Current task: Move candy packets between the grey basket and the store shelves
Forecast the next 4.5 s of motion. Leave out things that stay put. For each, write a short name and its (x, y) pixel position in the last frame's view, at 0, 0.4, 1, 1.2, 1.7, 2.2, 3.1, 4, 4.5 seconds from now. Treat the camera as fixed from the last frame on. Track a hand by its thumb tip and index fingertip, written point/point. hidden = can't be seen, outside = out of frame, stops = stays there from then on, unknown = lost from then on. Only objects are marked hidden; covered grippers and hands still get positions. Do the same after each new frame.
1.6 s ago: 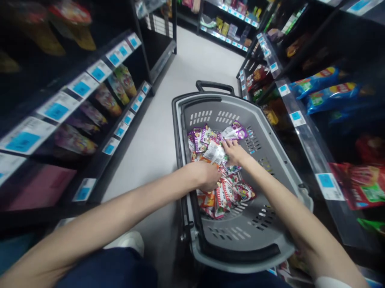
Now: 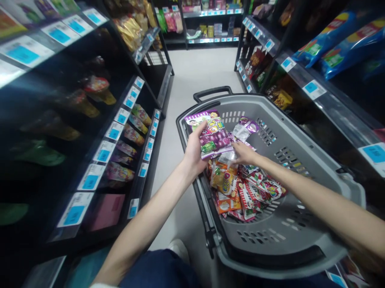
purple grape candy packet: (210, 135) (213, 135) (208, 140) (202, 142) stops
orange and white candy packet: (228, 155) (235, 141) (227, 129) (214, 133) (213, 127) stops
yellow-orange candy packet: (223, 178) (223, 178) (223, 178) (223, 178) (223, 178) (223, 178) (242, 189) hidden hidden
left hand: (209, 121)/(219, 120) (202, 117)/(217, 116) (210, 117)/(219, 115) (217, 122)/(221, 117) (204, 118)/(210, 112) (202, 119)/(208, 111) (201, 121)/(207, 113) (205, 122)/(210, 112) (207, 120)/(215, 114)
right hand: (232, 163)/(230, 147) (234, 154)/(232, 151) (236, 129)/(229, 126) (229, 138)/(216, 136) (234, 162)/(226, 155) (229, 171)/(227, 165) (236, 189)/(232, 178) unknown

